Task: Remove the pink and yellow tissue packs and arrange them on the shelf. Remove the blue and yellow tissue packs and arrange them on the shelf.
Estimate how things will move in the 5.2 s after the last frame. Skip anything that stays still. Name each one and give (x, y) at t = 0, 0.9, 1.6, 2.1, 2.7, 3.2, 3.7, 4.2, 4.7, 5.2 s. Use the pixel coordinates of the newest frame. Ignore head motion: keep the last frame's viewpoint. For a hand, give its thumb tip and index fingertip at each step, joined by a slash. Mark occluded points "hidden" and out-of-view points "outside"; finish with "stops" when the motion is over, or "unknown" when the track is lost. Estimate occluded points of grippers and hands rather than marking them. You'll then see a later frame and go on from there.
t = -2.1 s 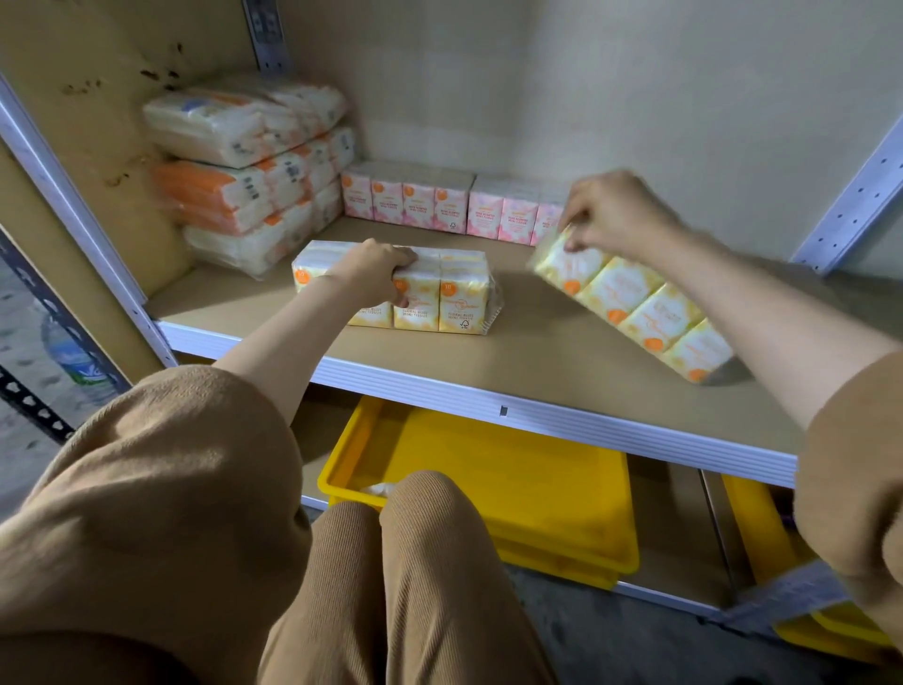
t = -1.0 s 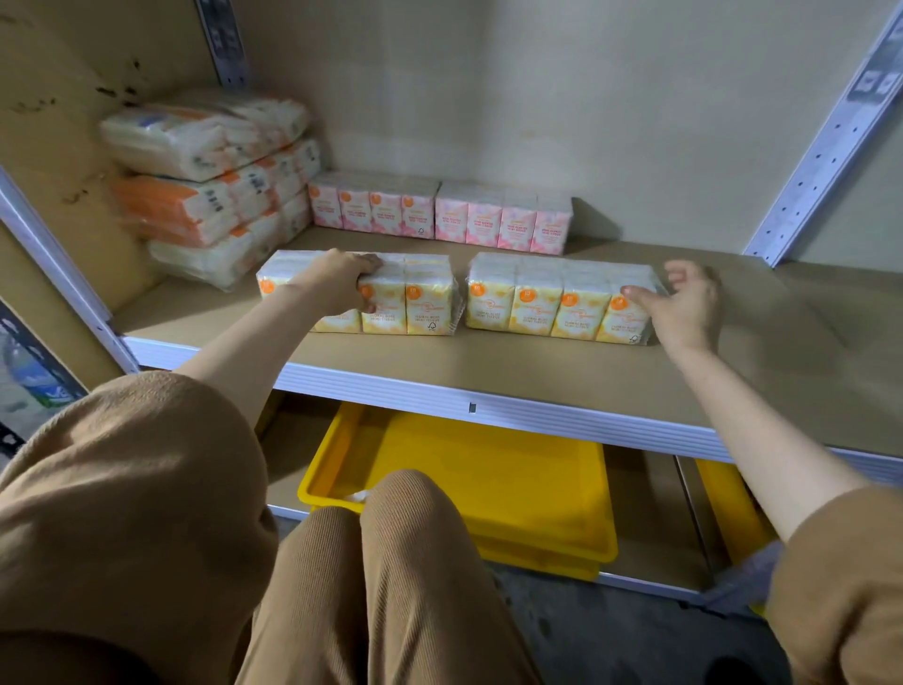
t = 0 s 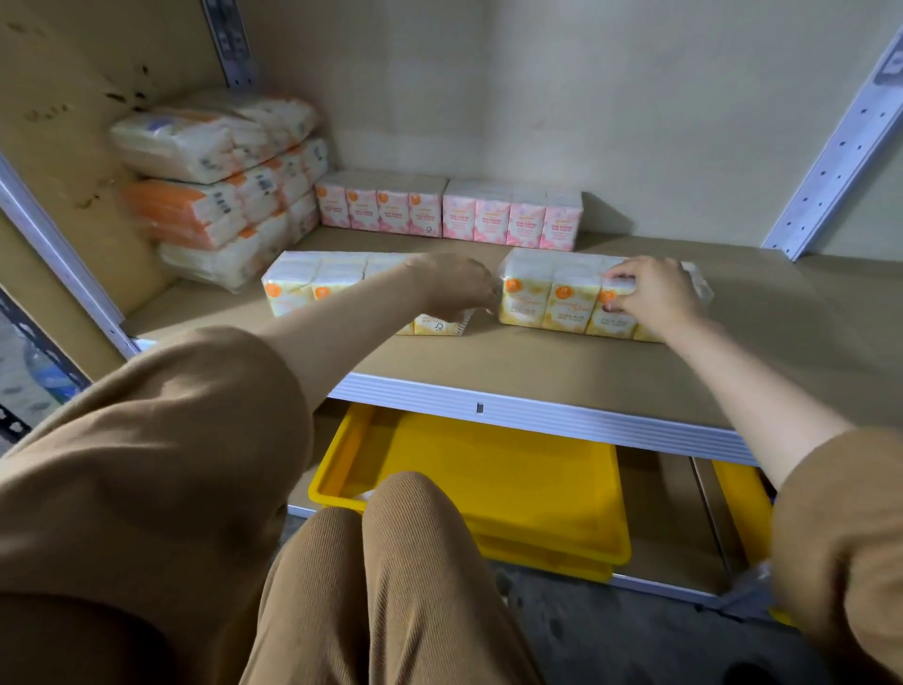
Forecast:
yellow tissue multipack with orange dots: (367, 291) (388, 229) (388, 247) (383, 280) (383, 261) (362, 230) (366, 219) stops
yellow tissue multipack with orange dots: (595, 295) (607, 292) (604, 289) (604, 287) (552, 247) (481, 209) (380, 255) stops
left hand: (467, 302)/(504, 300) (349, 134)/(333, 119) (430, 168)/(439, 176) (456, 316)/(497, 279) (384, 275)/(398, 230) (358, 244)/(373, 203) (324, 259)/(335, 227) (59, 585)/(64, 559) outside outside
right hand: (607, 305)/(609, 270) (608, 303)/(610, 271) (610, 303)/(611, 271) (607, 305)/(610, 270) (566, 285)/(569, 251) (508, 241)/(512, 213) (438, 252)/(447, 234) (121, 513)/(127, 495) outside/(89, 677) outside

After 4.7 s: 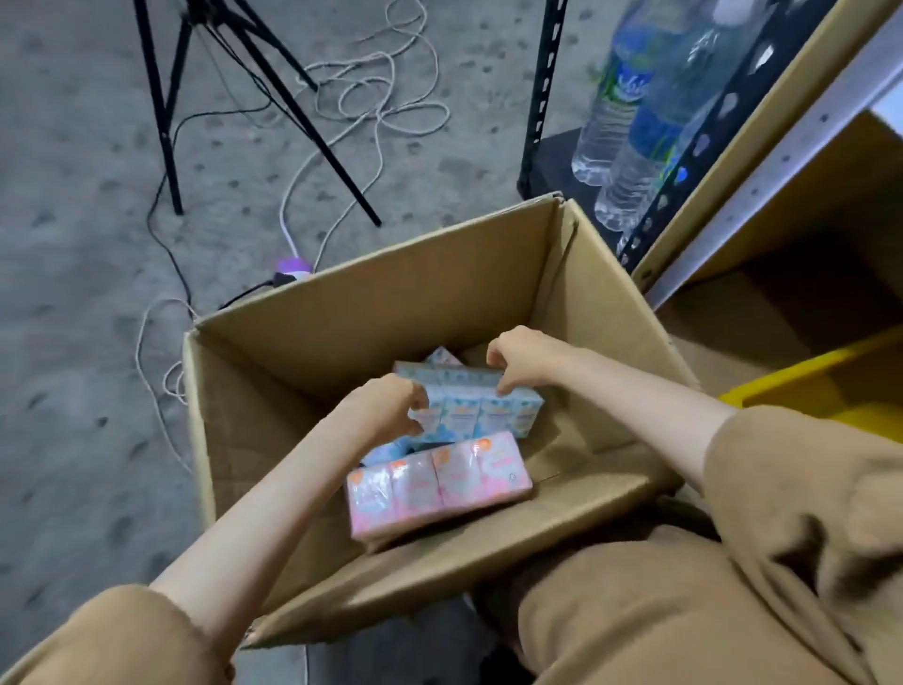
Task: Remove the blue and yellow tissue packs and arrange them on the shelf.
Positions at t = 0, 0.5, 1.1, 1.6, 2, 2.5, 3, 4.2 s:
pink tissue multipack: (437, 484) (448, 491) (449, 492) (449, 446) (770, 305) hidden outside outside
blue tissue multipack: (468, 403) (457, 412) (500, 373) (538, 347) hidden hidden hidden outside
left hand: (417, 428)/(421, 403) (415, 510)/(394, 477) (440, 515)/(430, 477) (444, 469)/(434, 380) (693, 370)/(717, 136) unknown
right hand: (493, 394)/(490, 364) (458, 434)/(451, 383) (485, 385)/(495, 356) (493, 366)/(538, 327) unknown

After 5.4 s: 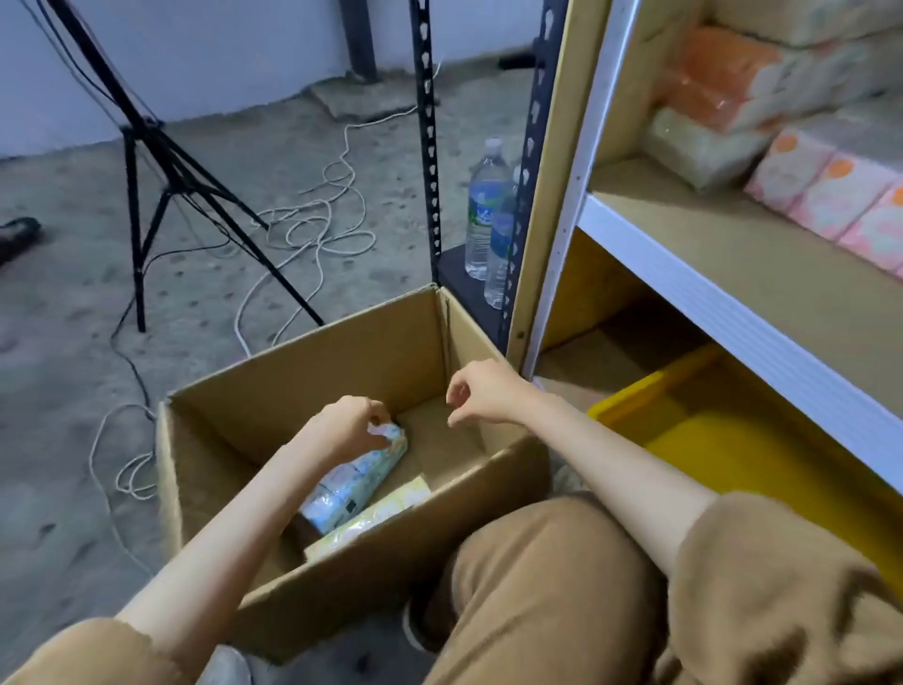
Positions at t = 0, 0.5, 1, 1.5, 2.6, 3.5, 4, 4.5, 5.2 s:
blue tissue multipack: (353, 477) (353, 477) (355, 463) (355, 465) (363, 482) (305, 449) (394, 305) (763, 212) (817, 237)
yellow tissue multipack: (370, 517) (370, 517) (373, 531) (381, 544) (442, 458) (454, 407) (709, 319) outside outside
left hand: (388, 443)/(384, 424) (335, 485)/(326, 464) (353, 496)/(334, 482) (358, 490)/(334, 475) (370, 508)/(352, 502) (315, 479)/(292, 427) (385, 355)/(362, 272) (711, 251)/(765, 135) (783, 251)/(848, 189)
right hand: (443, 421)/(445, 406) (412, 464)/(411, 453) (403, 497)/(402, 488) (401, 531)/(406, 504) (438, 463)/(447, 435) (453, 412)/(504, 371) (711, 328)/(856, 321) outside outside

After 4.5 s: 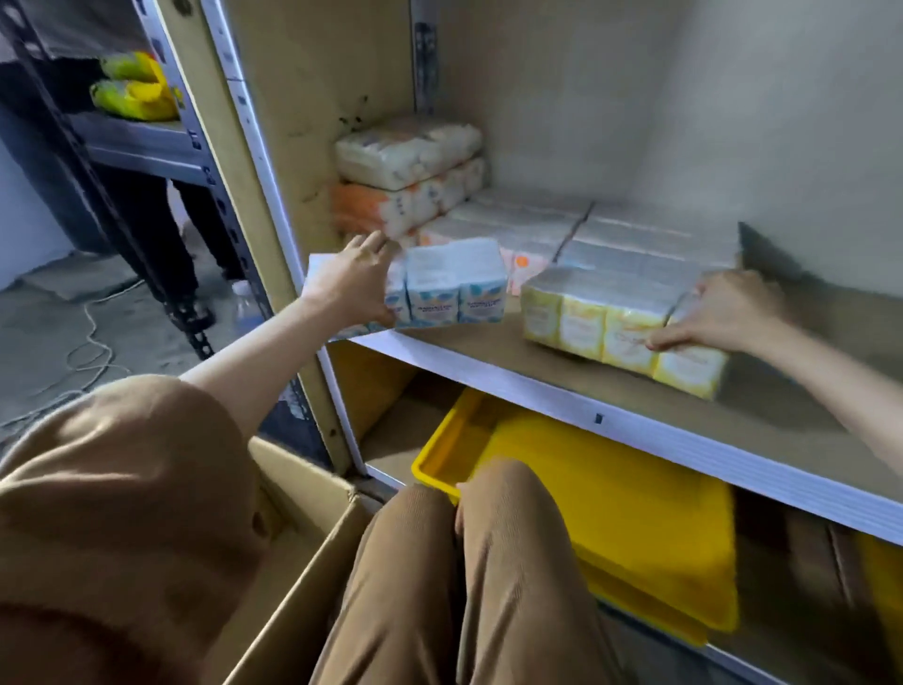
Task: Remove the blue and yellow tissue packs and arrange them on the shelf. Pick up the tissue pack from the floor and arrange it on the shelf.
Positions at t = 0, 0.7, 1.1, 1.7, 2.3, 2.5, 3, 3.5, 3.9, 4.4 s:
blue tissue multipack: (409, 288) (462, 289) (455, 278) stops
yellow tissue multipack: (625, 331) (639, 328) (614, 315) stops
left hand: (394, 320)/(389, 246) (451, 302)/(465, 257) (445, 289)/(459, 247) (444, 286)/(459, 244) (490, 342)/(494, 323) (510, 374)/(514, 356) (583, 504)/(585, 480) (549, 595)/(543, 585) (519, 608)/(517, 607) (520, 640)/(510, 640)
right hand: (641, 346)/(704, 327) (647, 350)/(663, 301) (629, 335)/(637, 288) (625, 336)/(637, 286) (633, 365)/(636, 348) (627, 394)/(631, 380) (645, 533)/(654, 516) (609, 613)/(623, 626) (574, 659)/(587, 659) (557, 670)/(564, 678)

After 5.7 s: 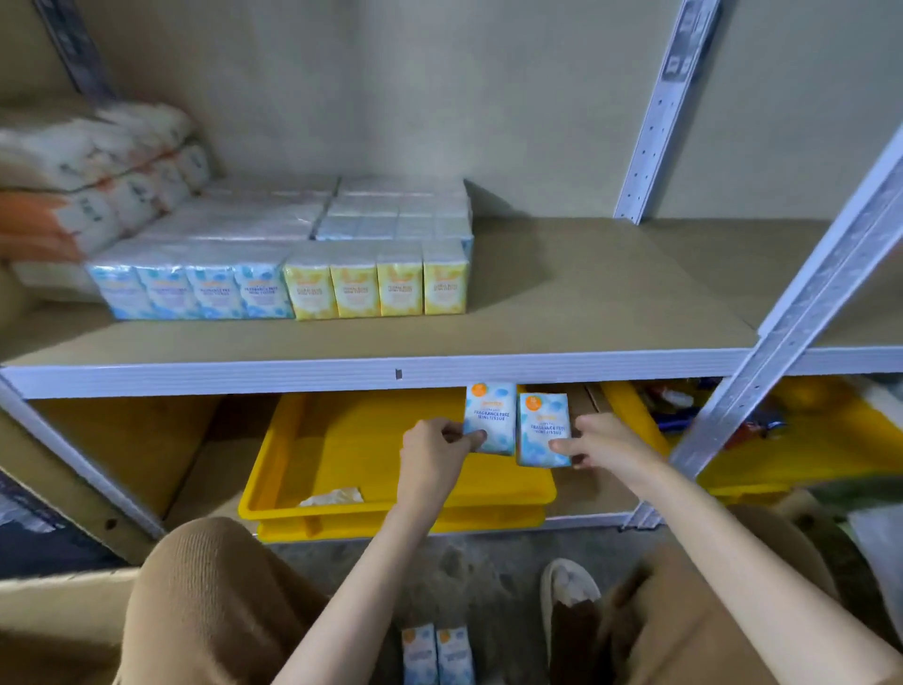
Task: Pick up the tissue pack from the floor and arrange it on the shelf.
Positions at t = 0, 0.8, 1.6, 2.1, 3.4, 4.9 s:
small blue tissue packet: (490, 417) (511, 315) (520, 288) (519, 285) stops
small blue tissue packet: (543, 429) (559, 318) (556, 287) stops
small blue tissue packet: (419, 655) (419, 655) (419, 655) (419, 655) (419, 655) (460, 516)
small blue tissue packet: (454, 657) (454, 657) (454, 657) (454, 657) (454, 657) (497, 524)
left hand: (482, 426)/(462, 427) (517, 320)/(496, 292) (516, 296)/(514, 281) (511, 293)/(513, 274) (420, 567)/(420, 569) (458, 519)/(446, 523)
right hand: (547, 445)/(552, 443) (545, 316)/(561, 307) (555, 302)/(554, 277) (554, 297)/(554, 274) (496, 567)/(497, 562) (497, 532)/(503, 529)

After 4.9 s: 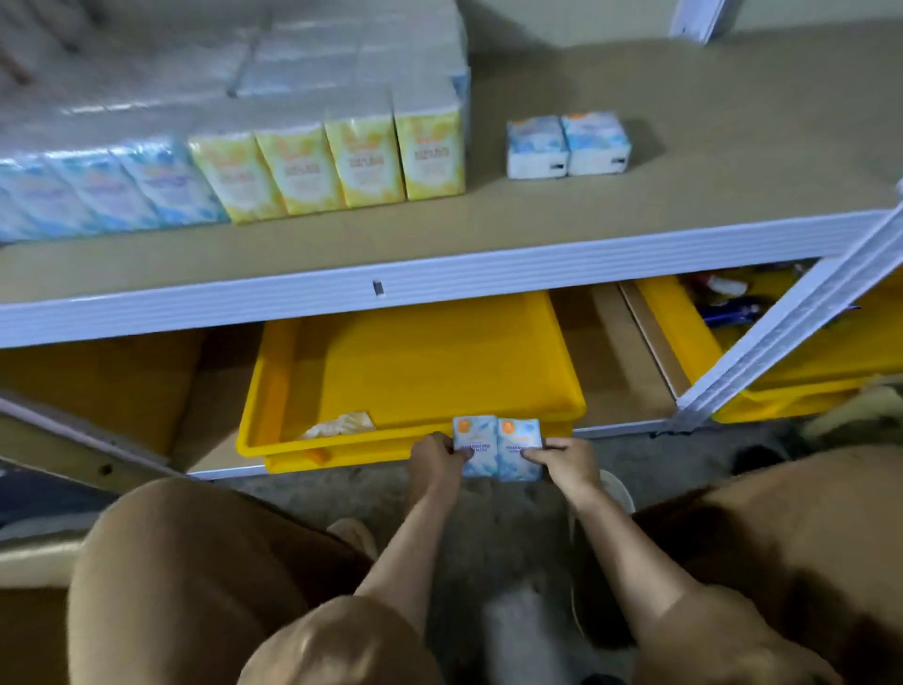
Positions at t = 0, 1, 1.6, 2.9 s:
small blue tissue packet: (476, 445) (562, 152) (561, 165) (567, 153)
small blue tissue packet: (519, 449) (657, 165) (638, 163) (630, 145)
left hand: (473, 448)/(460, 452) (532, 184)/(504, 194) (553, 219)/(537, 177) (559, 195)/(546, 155)
right hand: (520, 457)/(526, 452) (629, 190)/(646, 211) (615, 214)/(623, 171) (611, 192)/(616, 152)

